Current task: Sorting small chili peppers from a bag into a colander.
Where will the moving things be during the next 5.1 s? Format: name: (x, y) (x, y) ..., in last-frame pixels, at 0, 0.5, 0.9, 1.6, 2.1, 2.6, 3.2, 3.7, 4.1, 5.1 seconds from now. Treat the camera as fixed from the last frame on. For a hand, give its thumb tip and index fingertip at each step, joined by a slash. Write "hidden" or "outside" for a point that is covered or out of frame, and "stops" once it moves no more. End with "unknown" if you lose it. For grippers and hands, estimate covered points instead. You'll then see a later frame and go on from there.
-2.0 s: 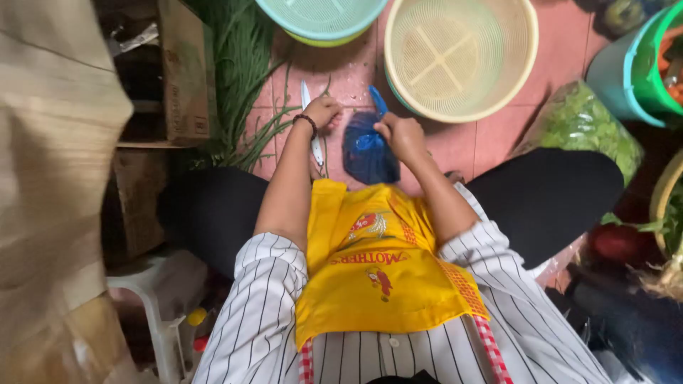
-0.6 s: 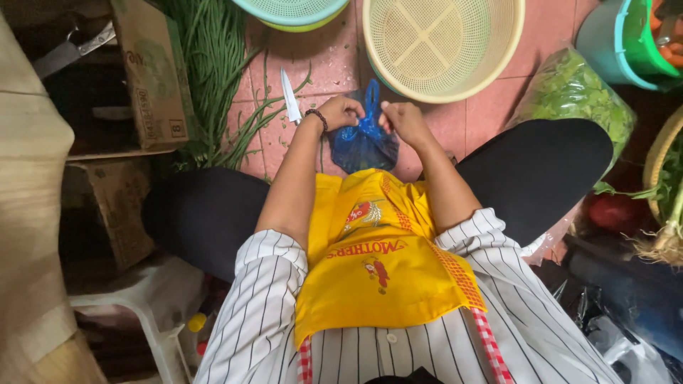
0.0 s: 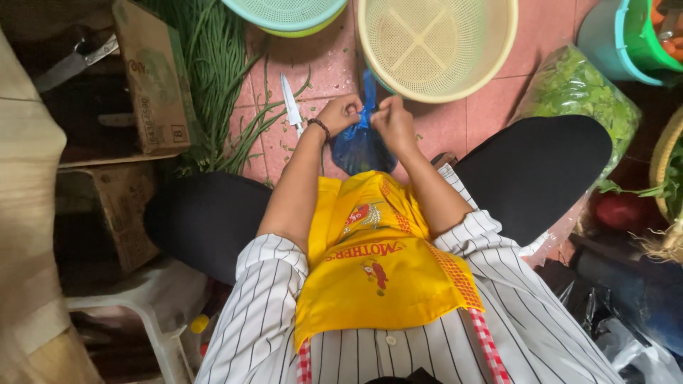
blue plastic bag: (363, 141) (359, 144) (357, 146) (357, 137) (350, 133) (362, 122) (348, 112) (351, 111) (356, 111) (358, 154)
pile of small chili peppers: hidden hidden hidden hidden (347, 150) (364, 131) (347, 119) (351, 122) (355, 119) (353, 181)
left hand: (358, 119)/(358, 113) (359, 130)/(359, 125) (357, 130)/(356, 132) (347, 137)/(353, 128) (307, 92)/(305, 85) (329, 81)/(342, 74) (307, 104)/(321, 72) (326, 118)/(323, 75) (328, 121)/(322, 71) (343, 126)/(349, 120)
right hand: (375, 111)/(382, 107) (366, 122)/(371, 124) (366, 126)/(368, 133) (351, 152)/(363, 134) (398, 137)/(397, 135) (371, 143)/(391, 128) (372, 154)/(375, 151) (378, 122)/(379, 124) (388, 130)/(393, 119) (361, 143)/(349, 121)

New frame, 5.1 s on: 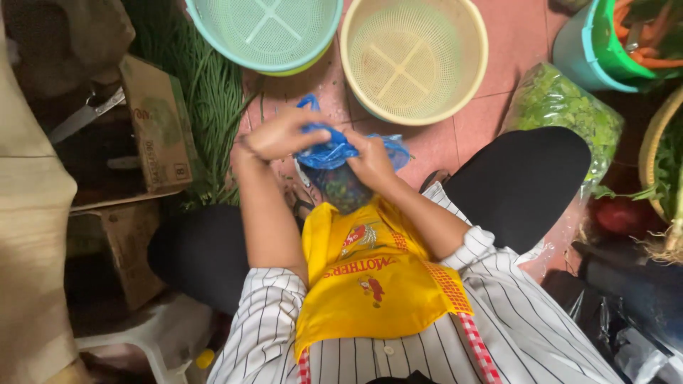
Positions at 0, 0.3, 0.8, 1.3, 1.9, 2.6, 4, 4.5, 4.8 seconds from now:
blue plastic bag: (344, 164) (374, 74) (398, 58) (401, 77) (408, 80) (418, 69) (429, 7) (277, 14) (225, 41)
cream plastic colander: (413, 58) (413, 58) (413, 58) (413, 58) (413, 58) (397, 62) (428, 70) (401, 61) (400, 58)
pile of small chili peppers: (341, 190) (385, 132) (388, 87) (454, 63) hidden hidden (376, 99) stops
left hand: (326, 139)/(332, 133) (331, 67)/(341, 62) (359, 61)/(360, 60) (365, 66)/(367, 59) (347, 38)/(345, 36) (352, 77)/(330, 69) (352, 16)/(365, 5) (288, 6)/outside (213, 61)/(212, 56)
right hand: (346, 153)/(332, 134) (394, 75)/(383, 48) (423, 53)/(424, 50) (385, 83)/(399, 31) (402, 76)/(411, 69) (407, 38)/(410, 28) (450, 28)/outside (449, 84)/(484, 63) (434, 110)/(443, 103)

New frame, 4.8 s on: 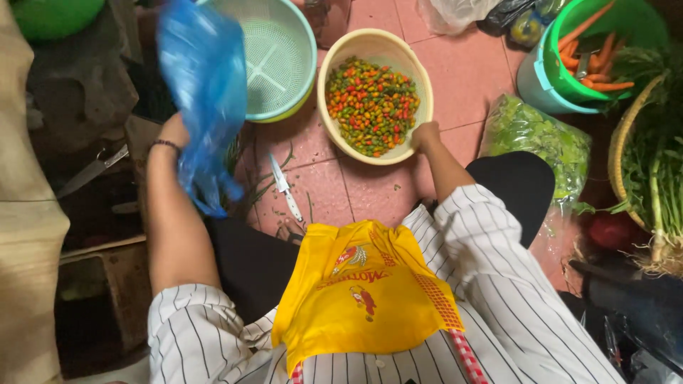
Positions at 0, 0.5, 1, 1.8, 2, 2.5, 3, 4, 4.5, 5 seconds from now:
blue plastic bag: (205, 96) (226, 129) (207, 152) stops
cream plastic colander: (375, 96) (356, 124) (340, 126) (303, 123) stops
left hand: (200, 114)/(200, 110) (240, 115)/(227, 102) (295, 131)/(296, 126) (340, 126)/(337, 123) (336, 130)/(333, 131) (301, 137)/(304, 135) (330, 138)/(330, 128) (287, 123)/(284, 123) (326, 128)/(326, 112) (350, 117)/(348, 113)
right hand: (412, 139)/(420, 133) (357, 172)/(369, 179) (382, 92)/(374, 82) (343, 130)/(347, 127) (337, 136)/(342, 133) (323, 164)/(316, 163) (352, 90)/(356, 94) (359, 107)/(356, 104) (358, 113)/(362, 103) (353, 114)/(353, 109)

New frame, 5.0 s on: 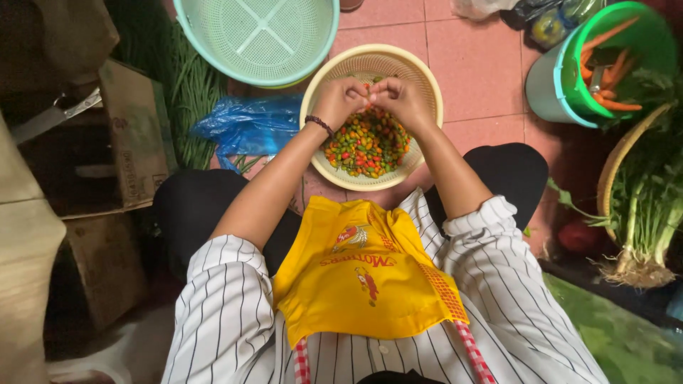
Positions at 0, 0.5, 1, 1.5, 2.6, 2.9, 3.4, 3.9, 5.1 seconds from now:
left hand: (367, 101)/(365, 96) (357, 93)/(356, 93) (249, 69)/(244, 69) (304, 84)/(301, 72) (327, 87)/(329, 85) (344, 115)/(341, 110) (344, 91)/(345, 92) (275, 93)/(274, 91) (317, 108)/(319, 99)
right hand: (371, 99)/(371, 93) (358, 103)/(364, 91) (329, 115)/(326, 113) (341, 102)/(340, 100) (335, 130)/(340, 128) (345, 110)/(349, 114) (348, 99)/(349, 99) (348, 121)/(345, 114) (335, 106)/(337, 102)

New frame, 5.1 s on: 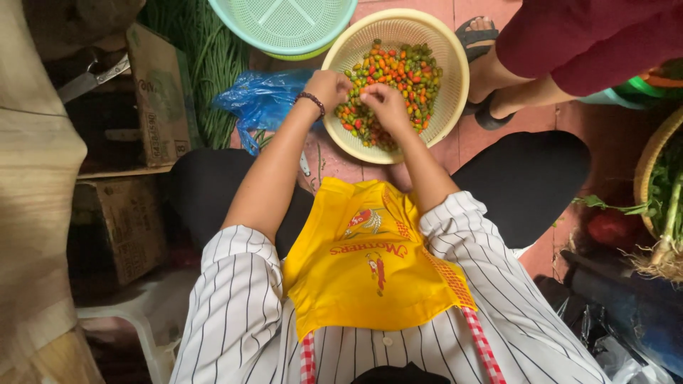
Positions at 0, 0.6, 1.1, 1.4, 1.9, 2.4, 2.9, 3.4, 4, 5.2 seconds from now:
left hand: (343, 99)/(346, 89) (372, 78)/(366, 76) (361, 91)/(358, 84) (352, 91)/(350, 87) (350, 100)/(352, 98) (353, 91)/(357, 88) (345, 96)/(348, 84) (354, 86)/(351, 84) (369, 79)/(365, 80) (353, 81)/(356, 76)
right hand: (362, 97)/(364, 93) (375, 79)/(375, 79) (371, 86)/(369, 85) (372, 83)/(368, 81) (367, 96)/(358, 83) (370, 88)/(372, 80) (376, 87)/(376, 78) (379, 85)/(379, 78) (375, 70)/(381, 66) (375, 71)/(374, 72)

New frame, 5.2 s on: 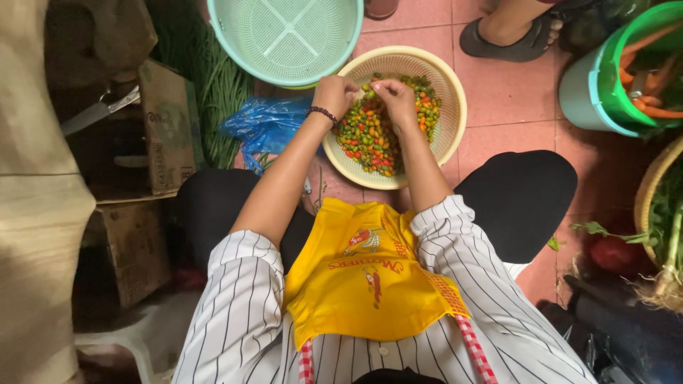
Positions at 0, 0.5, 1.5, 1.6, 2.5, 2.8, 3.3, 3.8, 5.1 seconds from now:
left hand: (353, 95)/(356, 90) (367, 85)/(364, 77) (346, 109)/(350, 99) (346, 111)/(349, 103) (369, 112)/(364, 99) (353, 99)/(352, 92) (318, 117)/(315, 114) (344, 111)/(344, 121) (364, 96)/(371, 85)
right hand: (375, 85)/(373, 86) (372, 75)/(370, 81) (331, 174)/(331, 170) (351, 156)/(357, 158) (377, 110)/(377, 108) (371, 106)/(371, 109) (356, 126)/(359, 123) (359, 112)/(364, 110) (388, 92)/(378, 95)

